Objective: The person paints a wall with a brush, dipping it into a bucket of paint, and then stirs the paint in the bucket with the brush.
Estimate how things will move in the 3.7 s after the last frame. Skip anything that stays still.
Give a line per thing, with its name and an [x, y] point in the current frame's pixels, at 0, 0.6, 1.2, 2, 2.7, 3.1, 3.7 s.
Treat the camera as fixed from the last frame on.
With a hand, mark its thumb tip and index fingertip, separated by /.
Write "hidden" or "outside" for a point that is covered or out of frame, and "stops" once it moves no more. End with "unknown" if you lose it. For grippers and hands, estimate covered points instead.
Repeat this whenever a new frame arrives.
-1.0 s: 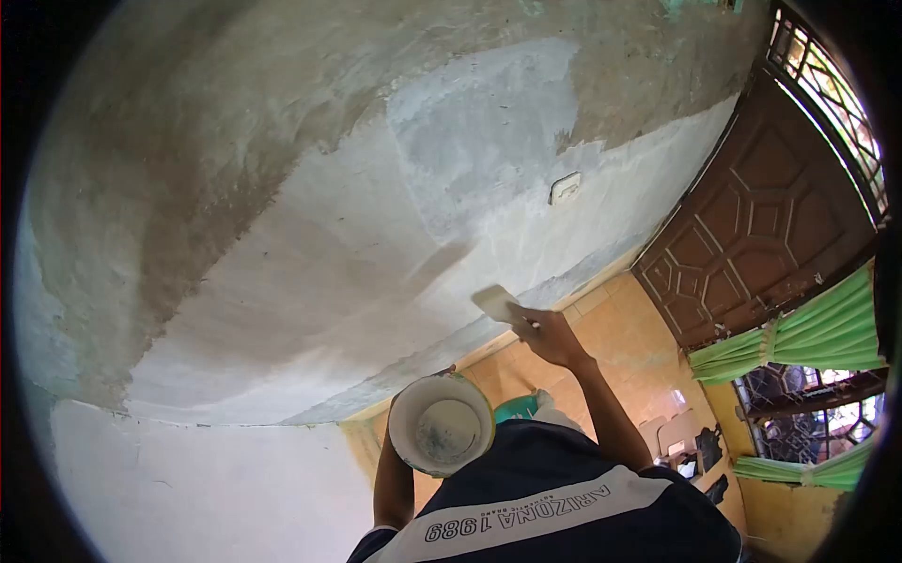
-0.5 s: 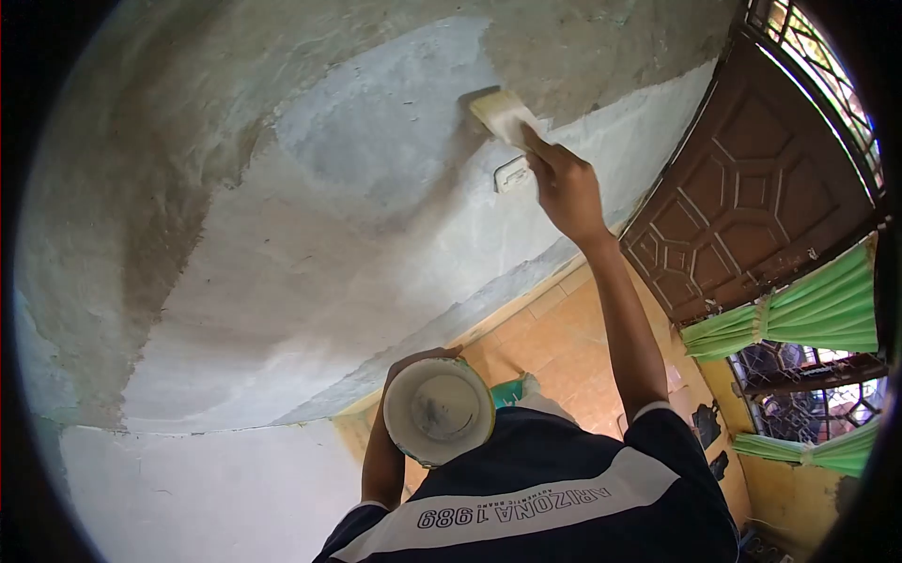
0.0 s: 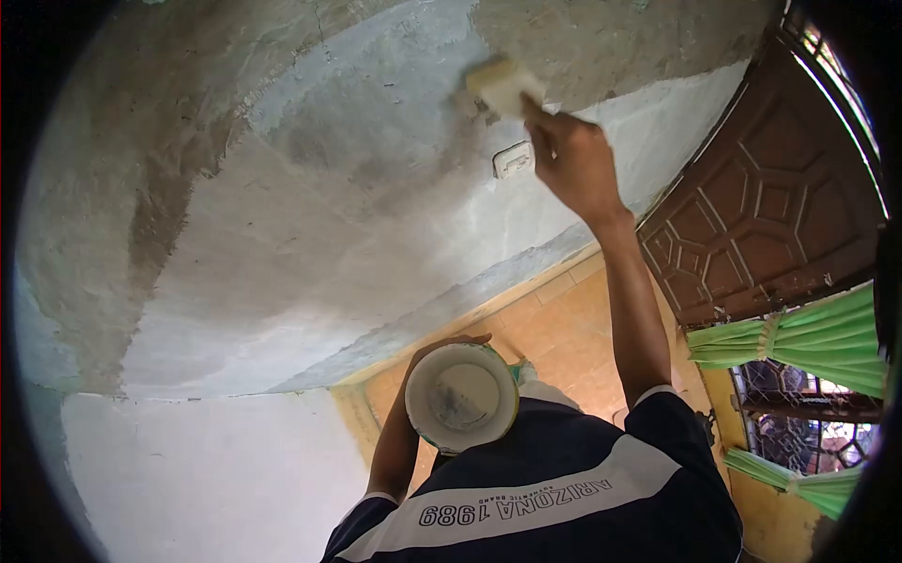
wide paint brush: [507, 89] [506, 111] [509, 110] [504, 117] [514, 136] [495, 115] [515, 125]
small paint bucket: [461, 397] [470, 397] [466, 373] [448, 366] [448, 356] [444, 355] [441, 354]
left hand: [477, 356]/[486, 344] [482, 352]/[488, 339] [468, 321]/[476, 309] [450, 317]/[459, 306] [438, 309]/[449, 295] [428, 305]/[439, 292] [428, 307]/[439, 296]
right hand: [536, 129]/[521, 107] [526, 150]/[516, 125] [527, 152]/[521, 126] [519, 152]/[516, 129] [530, 162]/[527, 144] [513, 143]/[509, 125] [532, 154]/[529, 135]

